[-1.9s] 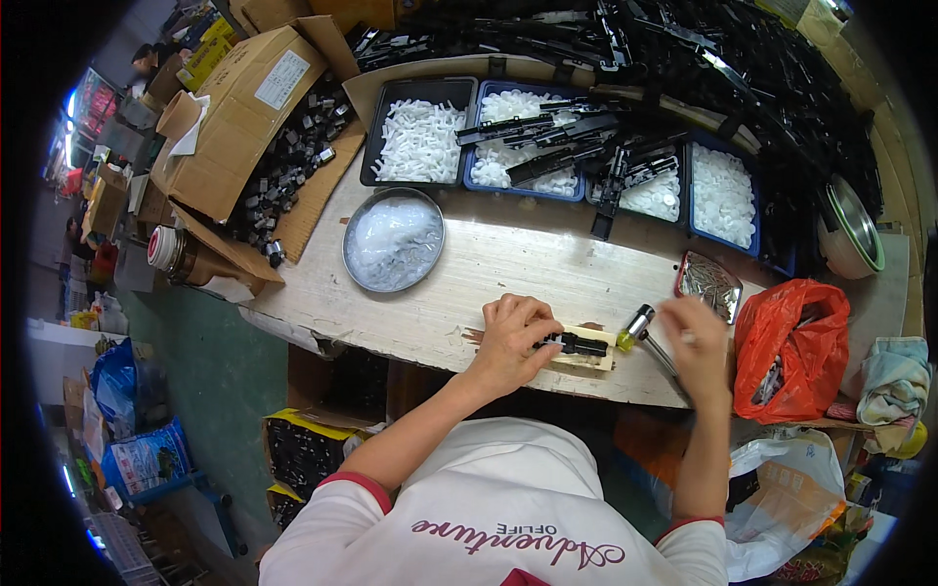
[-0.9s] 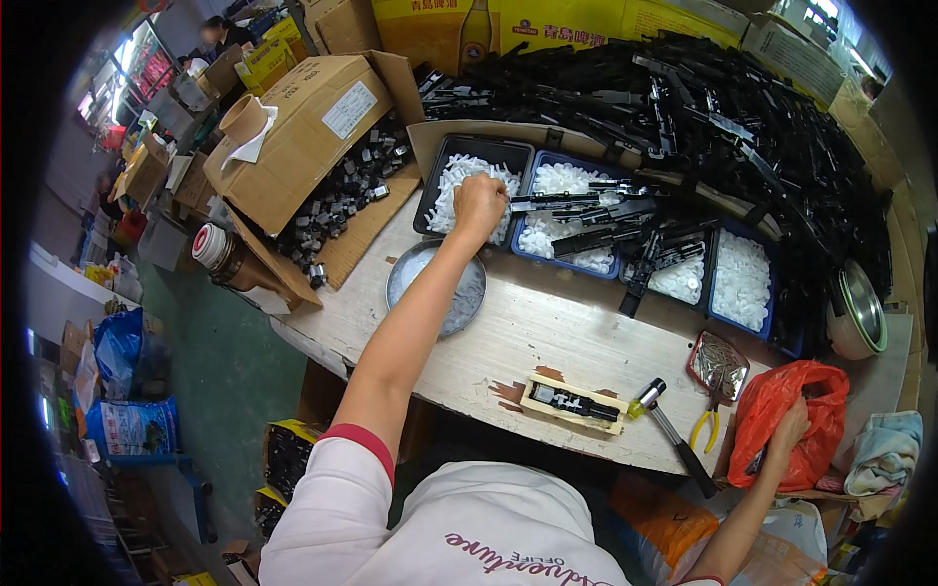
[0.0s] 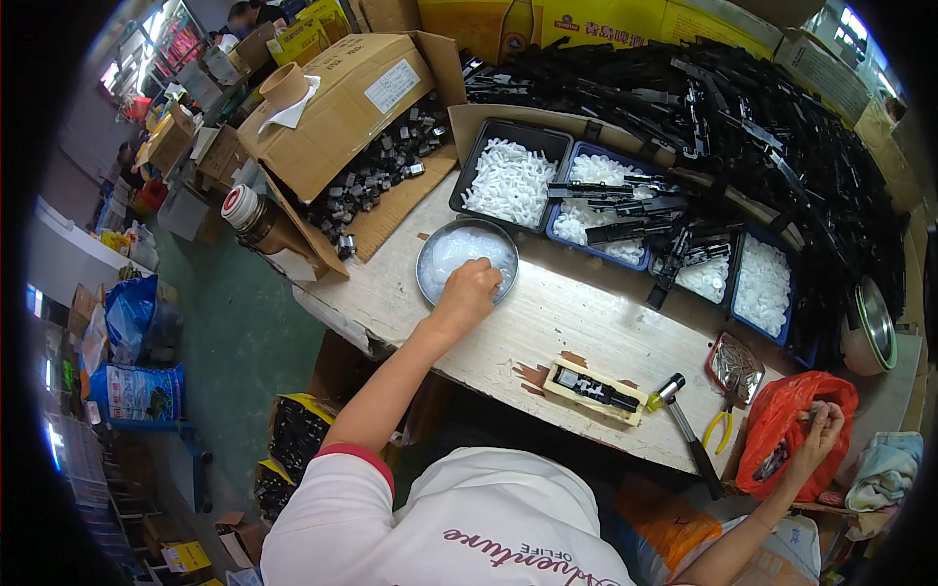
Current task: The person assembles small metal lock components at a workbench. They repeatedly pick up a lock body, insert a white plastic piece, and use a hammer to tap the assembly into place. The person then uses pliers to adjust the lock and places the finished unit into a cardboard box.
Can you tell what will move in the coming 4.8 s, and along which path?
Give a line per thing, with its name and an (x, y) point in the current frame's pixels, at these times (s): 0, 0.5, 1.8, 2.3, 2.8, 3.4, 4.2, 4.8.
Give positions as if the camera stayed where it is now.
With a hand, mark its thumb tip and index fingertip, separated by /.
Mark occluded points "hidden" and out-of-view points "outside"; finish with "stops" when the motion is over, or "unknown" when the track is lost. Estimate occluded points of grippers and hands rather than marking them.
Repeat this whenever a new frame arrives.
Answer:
gray metal lever strip: (809, 416) (667, 371) (627, 398) (622, 399) stops
white plastic peg: (494, 272) (521, 298) (600, 375) hidden hidden hidden hidden hidden
left hand: (492, 284)/(494, 279) (514, 304)/(521, 298) (594, 381)/(600, 369) (589, 401)/(599, 375) (590, 401)/(596, 387) (588, 401)/(595, 396) (583, 404)/(595, 398) (582, 408)/(597, 401)
right hand: (824, 411)/(823, 403) (668, 384)/(669, 372) (635, 409)/(636, 406) (633, 407)/(631, 410) (628, 404)/(633, 409) (621, 407)/(639, 415) (674, 325)/(677, 322) (692, 215)/(690, 204)

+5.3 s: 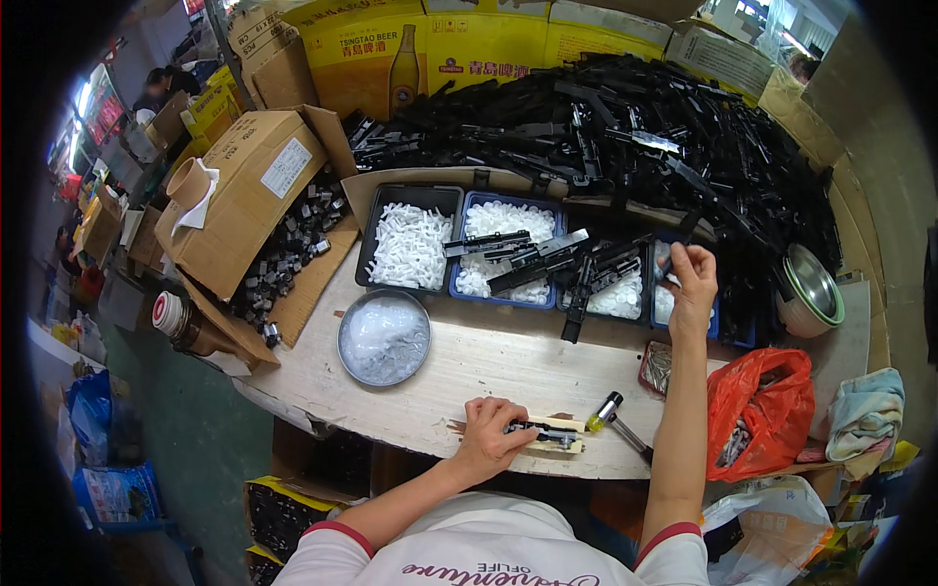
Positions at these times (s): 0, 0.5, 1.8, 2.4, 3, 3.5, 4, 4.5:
mallet with yellow tip and black handle: (636, 444) (636, 444) (635, 442) (624, 474) (597, 443) (581, 435) (571, 445) (618, 433)
black metal lock body: (542, 434) (527, 431) (540, 433) (538, 434) (527, 437) (515, 436) (515, 436) (535, 415)
black metal lock cover plate: (670, 270) (568, 408) (540, 431) (537, 431) (526, 434) (513, 433) (513, 433) (535, 413)
left hand: (528, 441)/(535, 434) (477, 430)/(475, 417) (490, 437)/(533, 434) (496, 436)/(531, 433) (496, 432)/(513, 389) (482, 443)/(475, 392) (484, 441)/(476, 377) (517, 423)/(530, 391)
right hand: (674, 247)/(679, 246) (560, 413)/(563, 383) (615, 432)/(620, 415) (578, 454)/(587, 446) (551, 418)/(558, 412) (532, 410)/(545, 411) (522, 420)/(528, 406) (654, 421)/(663, 410)

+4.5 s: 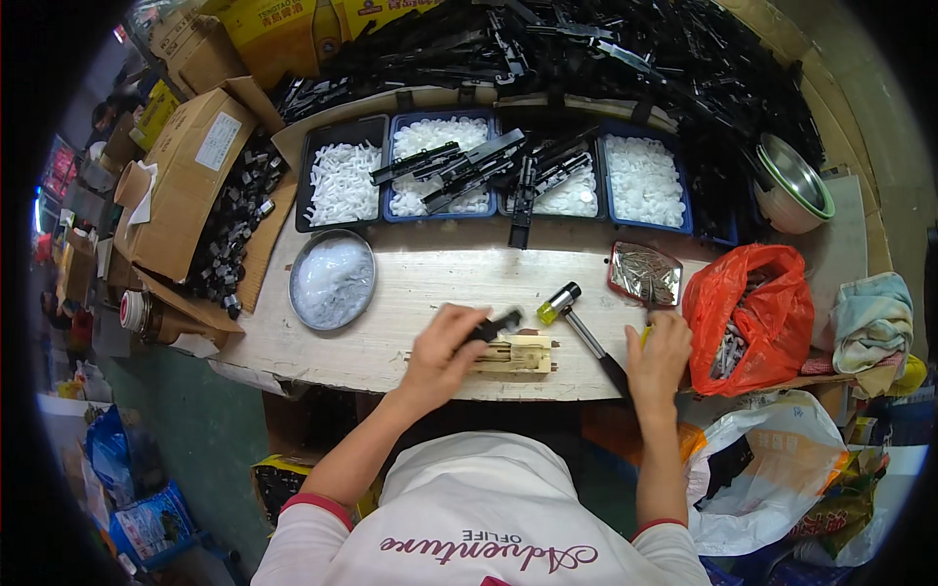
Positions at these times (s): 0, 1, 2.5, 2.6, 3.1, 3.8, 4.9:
yellow-handled pliers: (649, 322) (501, 383) (652, 327) stops
black metal lock body: (485, 331) (443, 370) hidden hidden hidden hidden hidden
black metal lock cover plate: (485, 328) (443, 367) hidden hidden hidden hidden hidden
black metal lock body: (523, 205) (523, 205) (519, 207) (520, 207) (509, 350) (486, 355) (485, 354)
small metal latch block: hidden hidden hidden hidden hidden (291, 323) (448, 352)
left hand: (478, 346)/(485, 308) (477, 366)/(479, 359) (286, 316)/(279, 309) (278, 316)/(270, 308) (253, 300)/(241, 289) (304, 327)/(293, 324) (441, 346)/(448, 339)
right hand: (637, 332)/(646, 319) (513, 400)/(525, 390) (549, 232)/(518, 217) (546, 231)/(523, 212) (495, 373)/(487, 336) (462, 375)/(460, 329) (510, 355)/(513, 327)

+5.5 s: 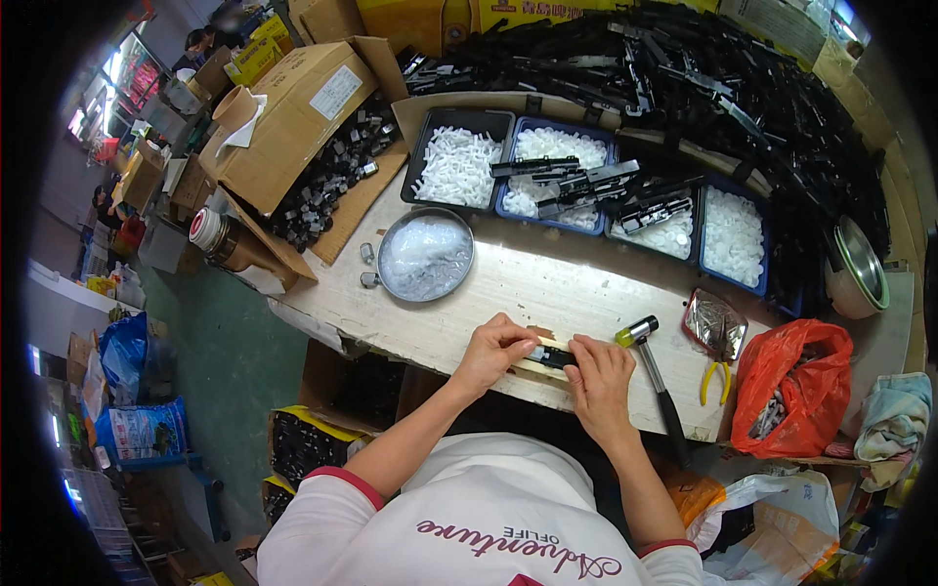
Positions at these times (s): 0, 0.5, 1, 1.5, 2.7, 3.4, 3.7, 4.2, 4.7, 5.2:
small white plastic insert: hidden hidden (561, 204) (556, 219) (562, 332) (546, 353) hidden hidden hidden hidden
left hand: (535, 347)/(539, 340) (571, 242)/(568, 240) (558, 217)/(560, 211) (557, 226)/(561, 217) (558, 338)/(565, 324) (535, 354)/(546, 337) (543, 355)/(550, 340) (649, 250)/(651, 248) (661, 239)/(648, 233) (662, 221)/(658, 227)
right hand: (568, 369)/(576, 345) (683, 316)/(686, 308) (695, 313)/(697, 312) (701, 313)/(701, 311) (581, 335)/(585, 332) (563, 359)/(562, 356) (567, 358)/(564, 353) (698, 317)/(699, 310) (700, 318)/(701, 315) (707, 316)/(706, 314)

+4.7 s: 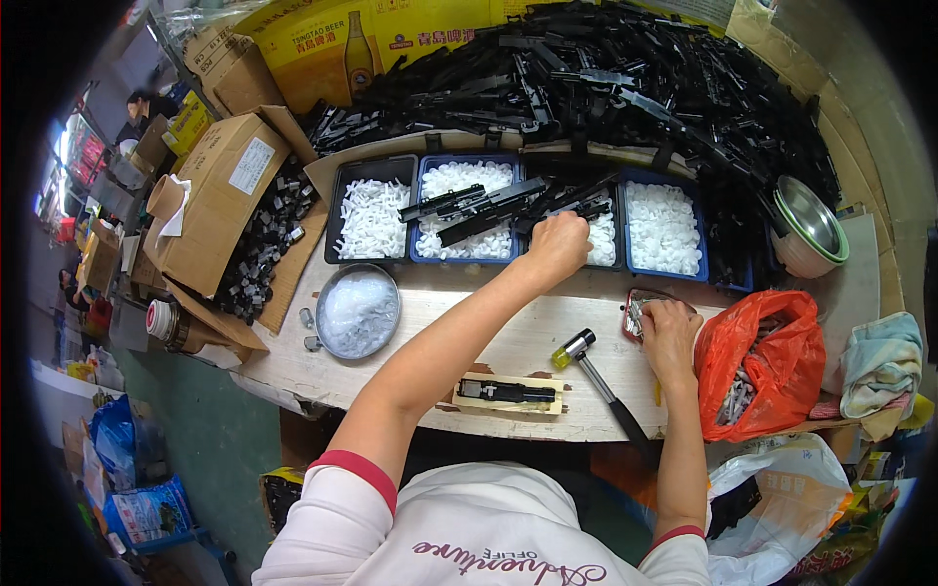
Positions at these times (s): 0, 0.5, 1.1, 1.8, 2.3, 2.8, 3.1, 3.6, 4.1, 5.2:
small white plastic insert: (586, 231) (577, 231) (535, 367) (526, 382) (520, 383) (505, 376) (501, 389) hidden hidden hidden
left hand: (589, 247)/(575, 244) (582, 232)/(580, 237) (526, 372)/(538, 359) (514, 385)/(523, 378) (509, 386)/(517, 377) (498, 385)/(501, 368) (496, 407)/(499, 380) (496, 400)/(500, 383) (639, 265)/(635, 259) (566, 374)/(576, 363)
right hand: (646, 317)/(646, 314) (652, 313)/(650, 312) (548, 353)/(552, 353) (533, 369)/(537, 369) (526, 373)/(526, 371) (517, 389)/(517, 383) (515, 397)/(512, 392) (535, 392)/(527, 383) (641, 327)/(646, 319) (597, 354)/(601, 356)

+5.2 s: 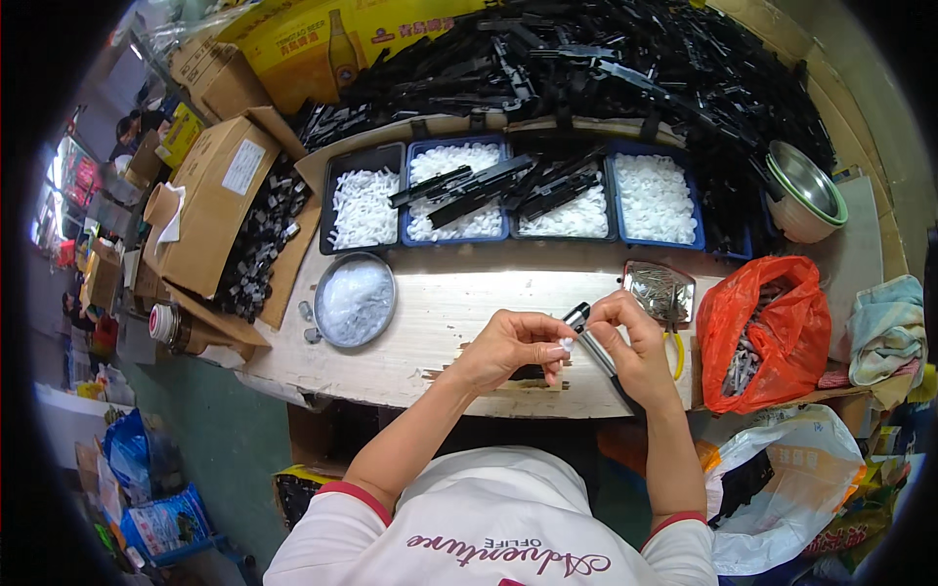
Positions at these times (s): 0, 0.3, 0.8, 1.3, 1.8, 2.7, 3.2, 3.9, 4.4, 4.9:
small white plastic insert: (567, 344) (551, 353) (541, 357) (522, 354) (511, 368) hidden hidden hidden hidden hidden
white plastic peg: hidden hidden hidden hidden hidden hidden hidden (348, 219) (373, 296) (365, 298)
left hand: (564, 348)/(573, 337) (544, 358)/(551, 348) (534, 365)/(539, 354) (518, 363)/(519, 352) (504, 382)/(502, 373) (514, 379)/(515, 371) (402, 248)/(403, 235) (347, 222)/(350, 216) (373, 302)/(371, 297) (366, 303)/(365, 298)
right hand: (593, 326)/(598, 328) (567, 337)/(573, 337) (552, 341)/(557, 344) (534, 365)/(533, 355) (522, 375)/(522, 370) (791, 328)/(795, 322) (758, 325)/(765, 314) (740, 324)/(745, 316) (760, 316)/(764, 310) (766, 309)/(758, 304)

